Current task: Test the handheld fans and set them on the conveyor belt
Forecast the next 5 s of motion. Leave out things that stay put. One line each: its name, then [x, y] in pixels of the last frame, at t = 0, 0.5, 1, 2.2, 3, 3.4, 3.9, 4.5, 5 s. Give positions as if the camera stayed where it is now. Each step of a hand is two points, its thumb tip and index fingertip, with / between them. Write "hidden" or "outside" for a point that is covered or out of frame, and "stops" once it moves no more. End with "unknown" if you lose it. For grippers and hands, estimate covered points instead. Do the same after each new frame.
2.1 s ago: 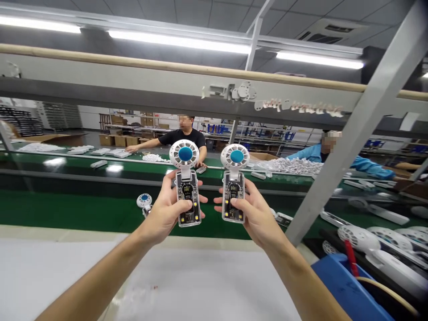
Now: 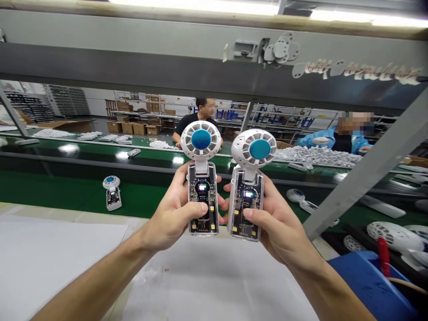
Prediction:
white handheld fan: hidden [97, 160] hidden [144, 206] stops
white handheld fan: [249, 183] [285, 186] [366, 193] [114, 189] stops
white handheld fan: hidden [244, 205] [244, 205] [207, 204] [145, 209] [182, 187] [204, 174] stops
white handheld fan: [304, 203] [304, 203] [304, 203] [261, 198] [264, 185] [268, 171] [262, 178] [246, 181] [244, 183]
left hand: [213, 203]/[205, 166] [146, 154]/[138, 159] unknown

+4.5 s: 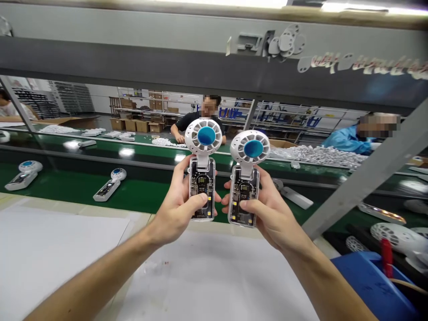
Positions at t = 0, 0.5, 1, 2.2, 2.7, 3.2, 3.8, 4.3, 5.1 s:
white handheld fan: [203, 169] [206, 172] [206, 176] [194, 192] [92, 165] hidden [176, 194] [135, 186] [135, 186]
white handheld fan: [246, 177] [245, 179] [246, 179] [267, 216] [265, 197] [265, 190] [244, 199] [235, 198] [235, 198]
white handheld fan: [293, 194] [293, 194] [293, 194] [293, 194] [293, 194] [293, 194] [293, 194] [216, 182] [206, 155]
white handheld fan: [378, 212] [378, 212] [378, 212] [378, 212] [378, 212] [378, 212] [378, 212] [352, 197] [290, 159]
left hand: [212, 191]/[196, 156] [212, 194]/[198, 157] [212, 199]/[198, 158] [211, 188]/[192, 175] [146, 158]/[135, 160] [193, 184]/[185, 176] [171, 188]/[166, 187] [211, 180]/[202, 182] [199, 168]/[199, 158]
right hand: [238, 198]/[244, 165] [239, 201]/[242, 165] [238, 206]/[242, 164] [245, 199]/[241, 193] unknown

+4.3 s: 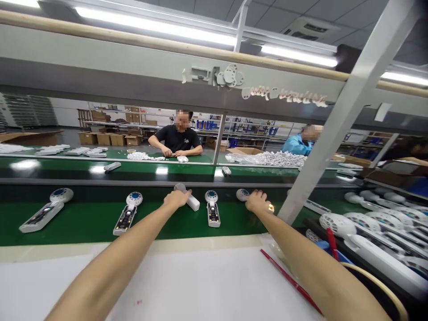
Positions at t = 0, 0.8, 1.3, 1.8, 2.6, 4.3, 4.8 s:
white handheld fan: [187, 196] [153, 180] [167, 186] [171, 187] [165, 187] [109, 198] [131, 199]
white handheld fan: [254, 200] [216, 181] [185, 190] [187, 191] [185, 194] hidden [278, 199]
left hand: [188, 193]/[180, 196] [170, 183]/[171, 174] [181, 205]/[171, 175] [183, 208]/[175, 176] [180, 213]/[172, 176] [165, 192]/[160, 192] unknown

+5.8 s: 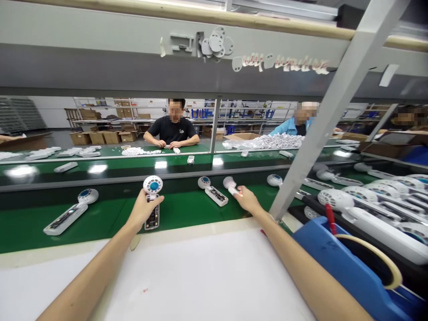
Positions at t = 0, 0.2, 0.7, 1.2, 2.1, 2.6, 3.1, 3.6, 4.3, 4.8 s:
white handheld fan: [152, 202] [148, 203] [126, 208] stops
white handheld fan: [234, 189] [231, 192] [214, 193] stops
white handheld fan: [213, 191] [213, 191] [213, 191] [178, 192] [146, 166] [148, 168] [150, 170] [145, 172] [145, 172] [61, 190]
white handheld fan: [280, 183] [280, 183] [267, 186] [260, 186] [184, 164] [176, 168] [186, 167] [186, 170] [194, 169] [221, 173]
left hand: [163, 195]/[157, 193] [154, 197]/[148, 202] [188, 193]/[181, 197] [185, 191]/[181, 190] [167, 187]/[156, 155] [171, 194]/[157, 154] [174, 196]/[159, 155] [173, 194]/[161, 157] [173, 193]/[162, 156] [122, 167]/[115, 174]
right hand: [235, 192]/[238, 188] [230, 193]/[231, 191] [253, 188]/[256, 177] [252, 183]/[254, 183] [206, 184]/[208, 153] [202, 188]/[204, 151] [204, 188]/[206, 149] [203, 189]/[201, 152] [202, 189]/[202, 154] unknown

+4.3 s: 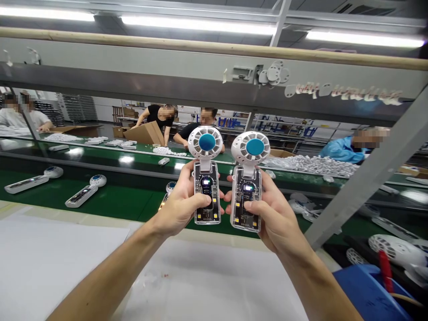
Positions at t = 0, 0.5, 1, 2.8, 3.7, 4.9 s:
white handheld fan: [207, 175] [157, 177] [179, 178] [89, 188] stops
white handheld fan: [248, 180] [262, 186] [274, 192] [123, 196] stops
white handheld fan: [306, 210] [306, 210] [306, 210] [218, 201] [203, 172] [206, 173]
white handheld fan: hidden [288, 206] hidden [265, 204] [247, 176] [248, 177]
left hand: [219, 196]/[206, 162] [182, 167]/[176, 171] [196, 177]/[189, 176] [225, 197]/[221, 198] [212, 190]/[201, 162] [216, 196]/[204, 162]

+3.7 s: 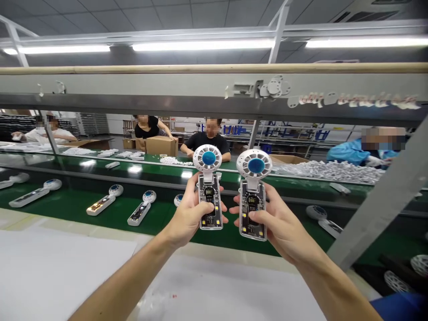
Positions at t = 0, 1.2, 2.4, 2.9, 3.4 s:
white handheld fan: [209, 186] [213, 187] [162, 194] [171, 183] [173, 211]
white handheld fan: [253, 193] [255, 194] hidden [310, 208] [232, 218]
left hand: [219, 203]/[207, 174] [224, 211]/[210, 175] [184, 183]/[177, 186] [187, 184]/[179, 179] [181, 208]/[176, 201]

